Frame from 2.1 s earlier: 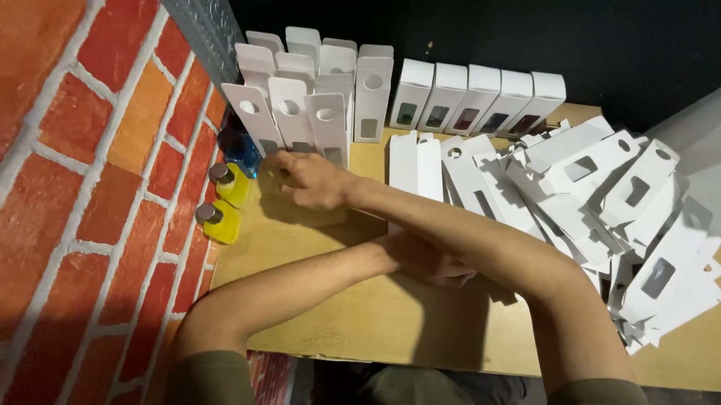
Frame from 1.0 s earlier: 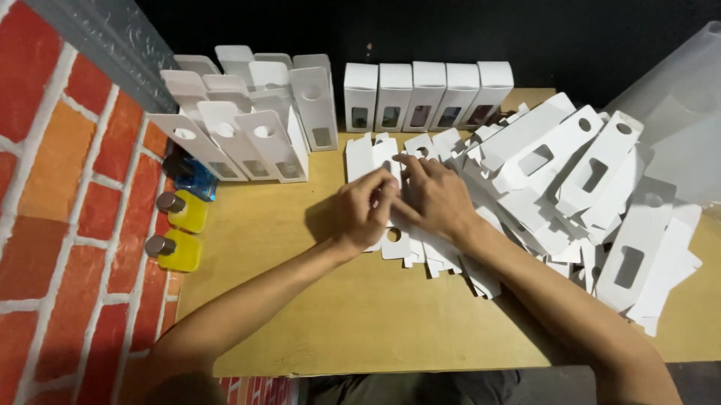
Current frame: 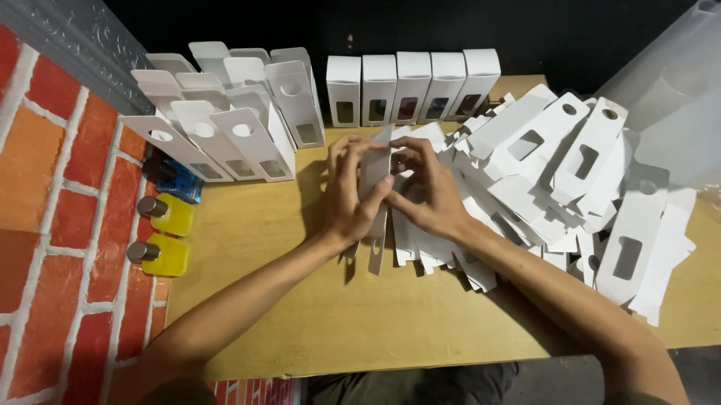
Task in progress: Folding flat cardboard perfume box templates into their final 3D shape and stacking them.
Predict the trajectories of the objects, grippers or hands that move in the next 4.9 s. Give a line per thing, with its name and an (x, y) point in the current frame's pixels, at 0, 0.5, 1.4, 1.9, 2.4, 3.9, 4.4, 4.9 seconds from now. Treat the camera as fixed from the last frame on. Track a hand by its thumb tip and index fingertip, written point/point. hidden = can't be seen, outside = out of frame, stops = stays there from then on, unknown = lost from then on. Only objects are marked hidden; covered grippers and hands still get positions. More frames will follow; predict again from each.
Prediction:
white cardboard perfume box template with window: (375, 191) (381, 178) (391, 191) (379, 203) (381, 204) (388, 185) stops
left hand: (393, 179)/(381, 151) (387, 172)/(357, 129) (387, 169)/(375, 127) (375, 170)/(365, 143) (385, 170)/(365, 141) (389, 176)/(385, 163) (388, 171)/(386, 160) (387, 171)/(384, 165)
right hand: (379, 196)/(393, 146) (384, 194)/(409, 128) (378, 188)/(390, 147) (384, 184)/(387, 151) (384, 181)/(393, 154) (388, 175)/(395, 167) (389, 180)/(397, 177) (387, 177)/(395, 177)

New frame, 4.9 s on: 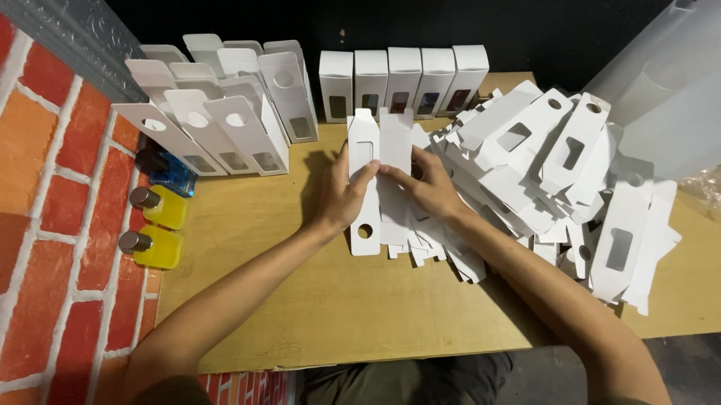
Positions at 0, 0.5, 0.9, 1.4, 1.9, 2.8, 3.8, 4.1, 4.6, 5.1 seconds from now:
white cardboard perfume box template with window: (380, 177) (378, 175) (373, 180) (370, 180) (365, 158) (384, 149) (383, 139) stops
left hand: (377, 159)/(375, 154) (376, 157)/(370, 154) (376, 164)/(369, 152) (364, 165)/(361, 150) (360, 142)/(349, 123) (370, 133)/(361, 92) (381, 127)/(372, 134) (382, 131)/(371, 140) (381, 138)/(370, 144) (379, 142)/(369, 144)
right hand: (377, 164)/(385, 165) (377, 167)/(386, 165) (368, 173)/(378, 170) (366, 178)/(376, 151) (344, 179)/(365, 121) (368, 162)/(397, 116) (375, 142)/(380, 141) (371, 140)/(376, 144) (376, 139)/(378, 144) (369, 141)/(376, 147)

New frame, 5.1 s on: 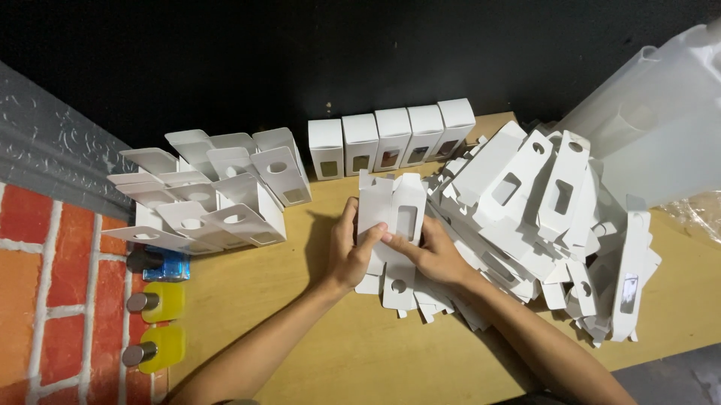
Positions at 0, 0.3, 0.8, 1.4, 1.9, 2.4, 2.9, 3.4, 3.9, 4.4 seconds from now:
left hand: (382, 225)/(371, 223) (385, 226)/(374, 220) (388, 227)/(377, 218) (387, 228)/(378, 218) (387, 229)/(378, 218) (389, 229)/(379, 218) (387, 229)/(378, 218) (388, 230)/(379, 218) (389, 229)/(381, 217) (396, 238)/(382, 222)
right hand: (376, 235)/(384, 240) (381, 231)/(385, 235) (384, 235)/(389, 238) (385, 236)/(387, 238) (385, 234)/(388, 238) (383, 235)/(385, 237) (386, 234)/(387, 239) (387, 235)/(389, 238) (385, 236)/(389, 239) (384, 248)/(388, 235)

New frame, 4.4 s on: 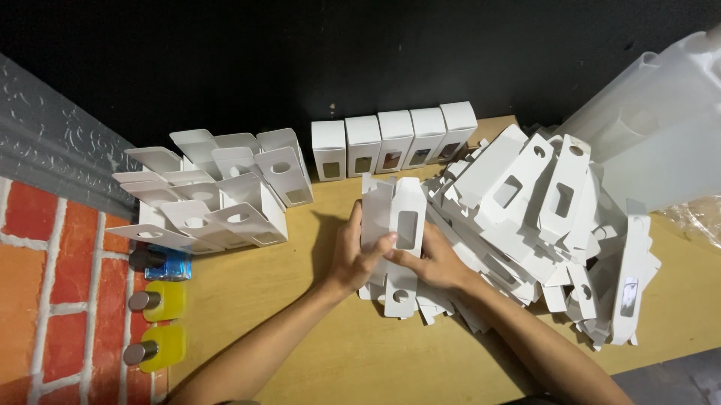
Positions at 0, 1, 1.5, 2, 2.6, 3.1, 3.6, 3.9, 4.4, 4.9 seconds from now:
white cardboard perfume box template with window: (392, 234) (386, 238) (389, 237) (388, 237) (388, 237) (388, 237) (382, 230) (381, 232) (376, 229) (375, 230)
left hand: (398, 239)/(384, 223) (381, 230)/(389, 231) (383, 234)/(384, 249) (390, 218)/(381, 246) (390, 214)/(382, 246) (389, 215)/(385, 247) (380, 209)/(379, 238) (369, 202)/(386, 224) (364, 198)/(373, 204) (359, 201)/(374, 215)
right hand: (385, 249)/(389, 236) (388, 242)/(396, 205) (388, 236)/(399, 212) (386, 235)/(398, 214) (387, 232)/(398, 216) (388, 233)/(399, 216) (394, 229)/(416, 202) (392, 239)/(401, 208) (365, 259)/(371, 226) (364, 262)/(366, 230)

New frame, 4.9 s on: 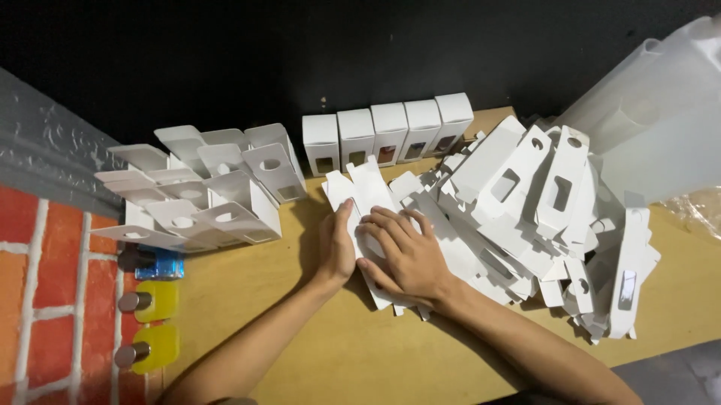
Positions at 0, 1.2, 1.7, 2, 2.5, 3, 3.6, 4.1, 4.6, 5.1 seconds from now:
white cardboard perfume box template with window: (370, 226) (371, 225) (370, 225) (370, 225) (370, 226) (369, 224) (364, 213) (366, 214) (408, 225) (386, 216)
left hand: (352, 196)/(369, 210) (356, 199)/(372, 223) (350, 199)/(369, 225) (355, 199)/(369, 222) (353, 203)/(367, 226) (351, 205)/(366, 211) (360, 203)/(375, 200) (359, 227)/(361, 199) (406, 250)/(385, 210) (389, 246)/(370, 206)
right hand: (358, 259)/(361, 227) (368, 263)/(373, 230) (370, 257)/(378, 220) (360, 268)/(370, 227) (358, 266)/(365, 229) (360, 265)/(374, 218) (365, 260)/(377, 214) (369, 264)/(392, 211) (389, 254)/(429, 204) (396, 264)/(412, 239)

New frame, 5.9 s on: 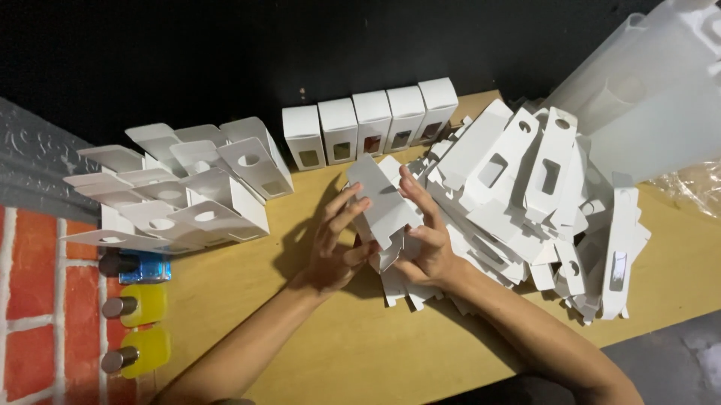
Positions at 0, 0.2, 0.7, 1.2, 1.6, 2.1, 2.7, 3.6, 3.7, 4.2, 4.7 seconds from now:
white cardboard perfume box template with window: (381, 210) (382, 210) (372, 203) (373, 202) (375, 204) (372, 207) (363, 209) (352, 214) (348, 213) (353, 211) (355, 214)
left hand: (384, 239)/(381, 242) (374, 225)/(372, 229) (371, 227)/(376, 235) (388, 233)/(391, 240) (391, 243)/(393, 251) (357, 234)/(387, 243) (368, 232)/(376, 226) (358, 243)/(356, 228) (358, 242)/(353, 227) (362, 242)/(364, 233) (365, 262)/(365, 237)
right hand: (392, 264)/(405, 229) (397, 259)/(407, 225) (404, 232)/(389, 208) (404, 228)/(395, 214) (399, 245)/(397, 209) (410, 239)/(399, 205) (403, 234)/(401, 216) (378, 249)/(369, 228) (386, 245)/(369, 228) (383, 232)/(374, 227) (383, 235)/(374, 229)

